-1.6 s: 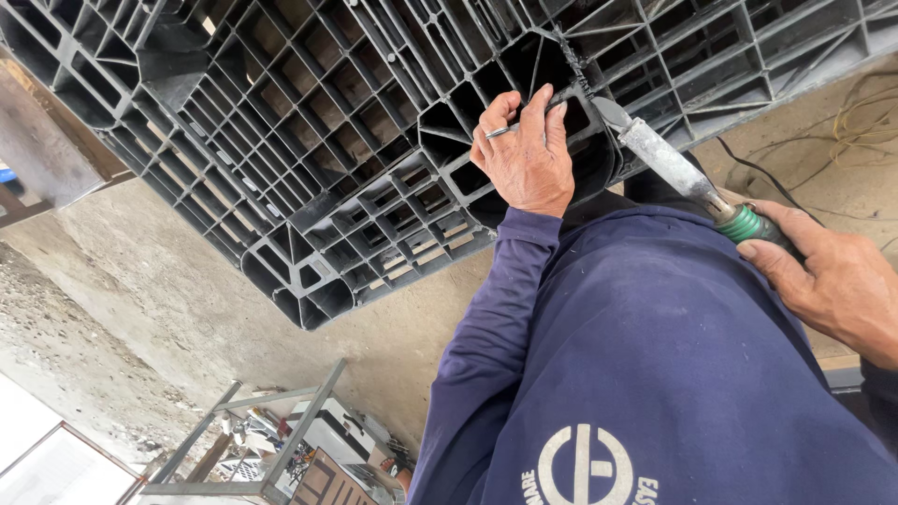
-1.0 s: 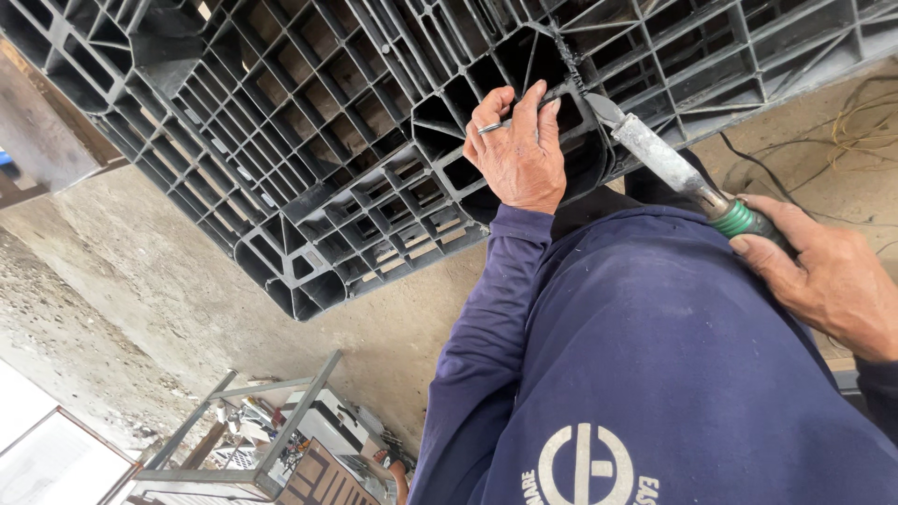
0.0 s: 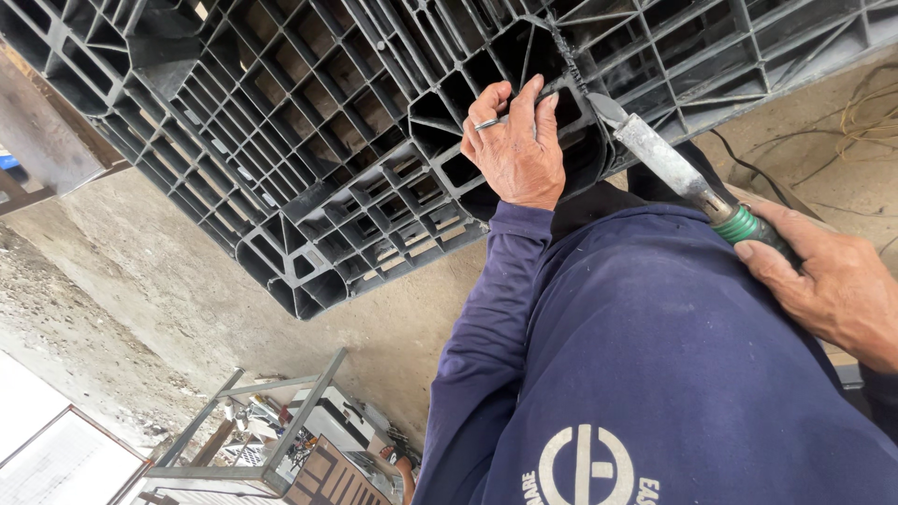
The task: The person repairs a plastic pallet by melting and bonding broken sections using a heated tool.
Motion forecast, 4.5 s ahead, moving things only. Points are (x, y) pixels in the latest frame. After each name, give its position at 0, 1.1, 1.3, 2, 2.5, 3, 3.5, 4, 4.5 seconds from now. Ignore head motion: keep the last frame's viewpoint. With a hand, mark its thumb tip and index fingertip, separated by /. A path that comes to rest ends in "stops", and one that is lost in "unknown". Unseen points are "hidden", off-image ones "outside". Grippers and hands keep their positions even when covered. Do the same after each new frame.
soldering iron with green handle: (695, 187) (696, 182) (695, 187) (695, 190) (705, 180) (721, 165) (725, 180) (745, 181) (799, 135)
small gray plastic filler strip: (549, 90) (551, 89) (549, 85) (546, 86) (550, 85) (552, 85) (507, 105) outside outside
left hand: (558, 100)/(538, 80) (560, 99)/(540, 79) (558, 98)/(537, 78) (556, 97)/(535, 77) (558, 98)/(538, 78) (560, 95)/(538, 75) (525, 83)/(513, 66) outside (675, 23)/outside
right hand: (739, 247)/(748, 203) (740, 244)/(751, 202) (738, 251)/(747, 208) (737, 252)/(748, 208) (749, 236)/(762, 191) (775, 218)/(784, 169) (777, 274)/(786, 210) (812, 259)/(780, 223) (844, 221)/(816, 193)

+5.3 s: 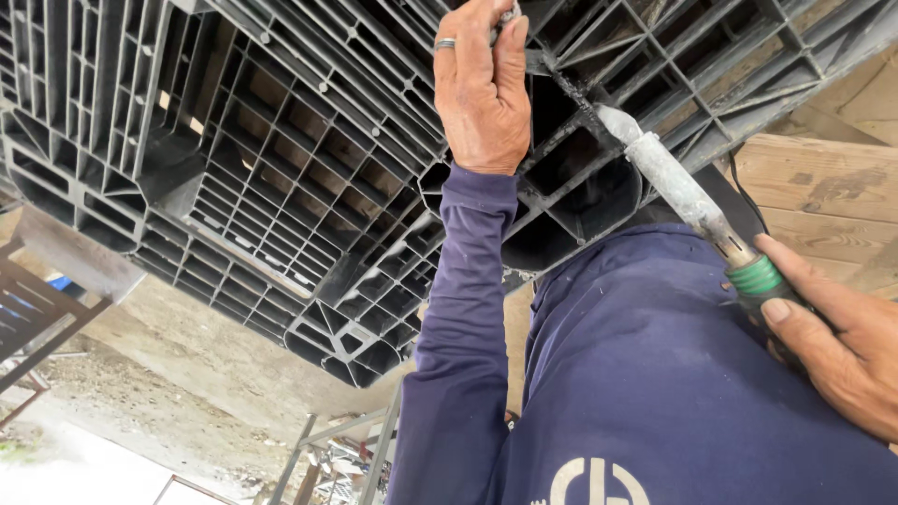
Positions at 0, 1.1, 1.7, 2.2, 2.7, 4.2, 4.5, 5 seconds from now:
soldering iron with green handle: (713, 224) (722, 191) (721, 202) (717, 217) (715, 221) (731, 229) (751, 209) (753, 213)
small gray plastic filler strip: (505, 17) (493, 18) (491, 15) (491, 23) stops
left hand: (518, 25)/outside (511, 20)/outside (507, 21)/outside (507, 27)/(493, 2) (507, 29)/(492, 4) (501, 32)/(484, 5) stops
right hand: (775, 308)/(761, 243) (804, 261)/(777, 212) (798, 275)/(777, 220) (791, 291)/(773, 233) (778, 293)/(763, 231) (826, 295)/(780, 279) (859, 281)/(814, 277) (861, 267)/(813, 256)

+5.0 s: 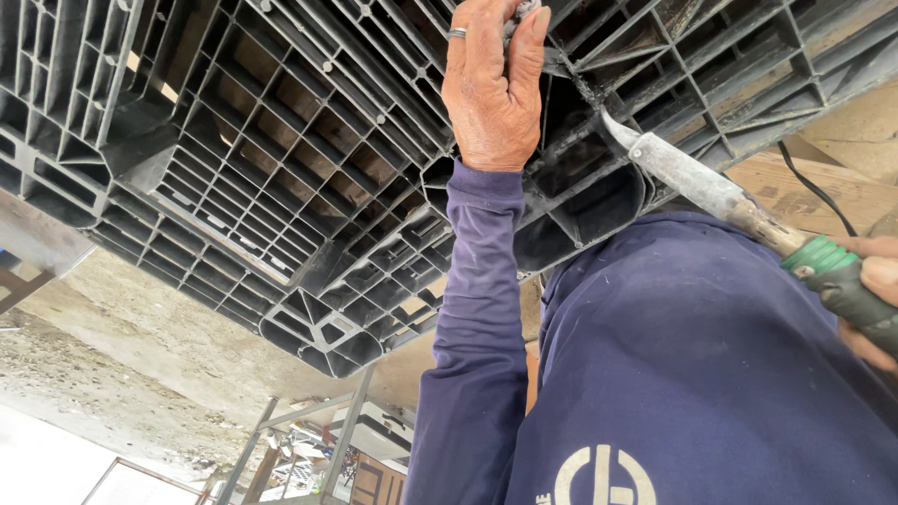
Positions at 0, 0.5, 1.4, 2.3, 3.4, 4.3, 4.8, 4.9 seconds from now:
soldering iron with green handle: (749, 213) (747, 200) (765, 218) (747, 223) (734, 204) (832, 159) (873, 156) (831, 150)
small gray plastic filler strip: (521, 14) (506, 27) hidden hidden (494, 70) (609, 174) (603, 173) (596, 177)
left hand: (540, 20)/outside (532, 29)/outside (524, 20)/outside (534, 14)/outside (484, 61)/(478, 35) (605, 191)/(606, 175) (603, 185)/(591, 165) (599, 183)/(585, 163)
right hand: (854, 266)/(803, 255) (848, 268)/(812, 220) (852, 298)/(812, 253) (849, 292)/(805, 255) (807, 273)/(796, 209) (850, 278)/(839, 234) (844, 289)/(846, 224) (832, 280)/(849, 220)

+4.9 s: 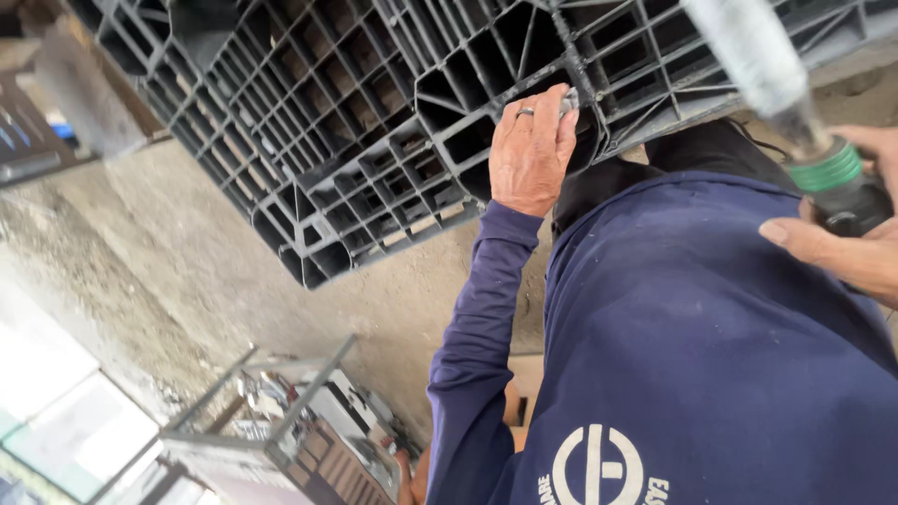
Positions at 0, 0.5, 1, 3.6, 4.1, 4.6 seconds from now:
soldering iron with green handle: (786, 105) (684, 200) (678, 196) (681, 199) (701, 178) (712, 153)
small gray plastic filler strip: (570, 101) (561, 83) (559, 83) hidden hidden hidden
left hand: (572, 110)/(561, 83) (606, 160)/(551, 67) (598, 151)/(550, 62) unknown
right hand: (769, 235)/(793, 181) (707, 274)/(735, 230) (698, 271)/(726, 230) (700, 253)/(696, 237) (731, 242)/(739, 218) (755, 208)/(757, 180)

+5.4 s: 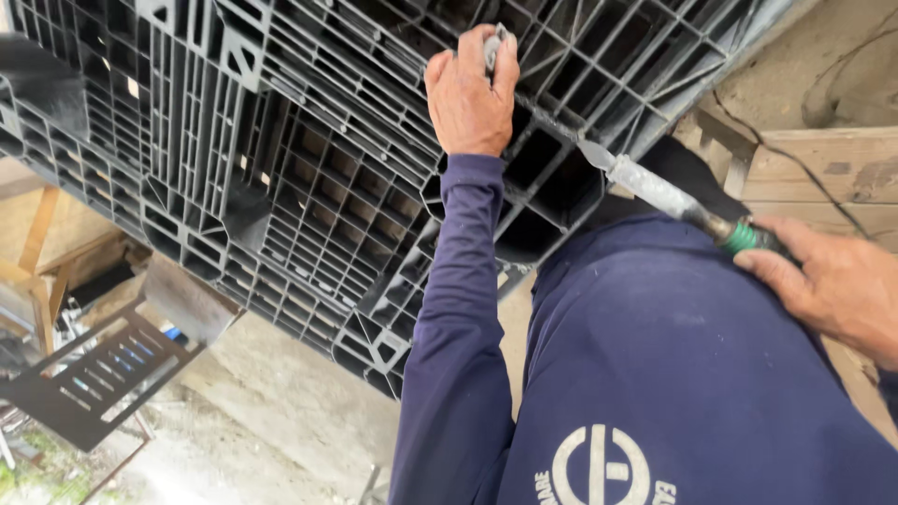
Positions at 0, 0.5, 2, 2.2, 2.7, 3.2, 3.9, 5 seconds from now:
soldering iron with green handle: (690, 210) (702, 222) (710, 202) (715, 198) (709, 203) (699, 218) stops
small gray plastic filler strip: (492, 48) (493, 22) (499, 21) (500, 18) (501, 20) (494, 12) (571, 121) (568, 139)
left hand: (510, 36)/(495, 29) (513, 13)/(494, 1) (519, 14)/(501, 2) (521, 12)/outside (523, 12)/outside (517, 7)/outside (569, 130)/(564, 92) (579, 133)/(566, 116)
right hand: (743, 253)/(753, 216) (730, 272)/(744, 247) (753, 249)/(775, 213) (760, 246)/(785, 212) (744, 252)/(767, 218) (724, 267)/(740, 242) (729, 269)/(742, 238) (726, 272)/(726, 252)

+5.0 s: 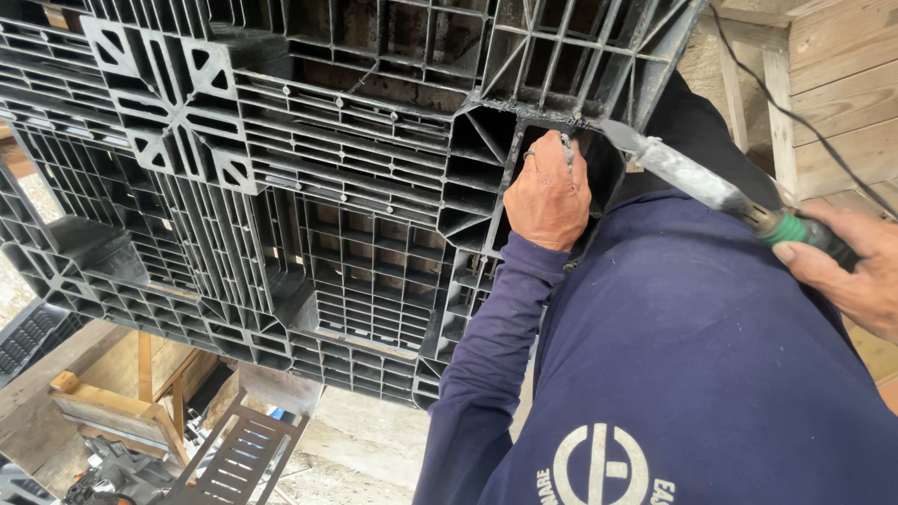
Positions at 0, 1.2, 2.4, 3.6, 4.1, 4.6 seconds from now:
soldering iron with green handle: (738, 202) (746, 201) (784, 226) (763, 222) (760, 221) (763, 230)
small gray plastic filler strip: (567, 153) (570, 158) (575, 170) (577, 173) (573, 173) (571, 168)
left hand: (577, 145)/(561, 132) (581, 150)/(565, 146) (584, 167)/(569, 163) (580, 169)/(571, 159) stops
right hand: (778, 254)/(777, 231) (796, 247)/(827, 204) (844, 282)/(860, 253) (820, 269)/(841, 229) (815, 263)/(838, 221) (821, 272)/(830, 247)

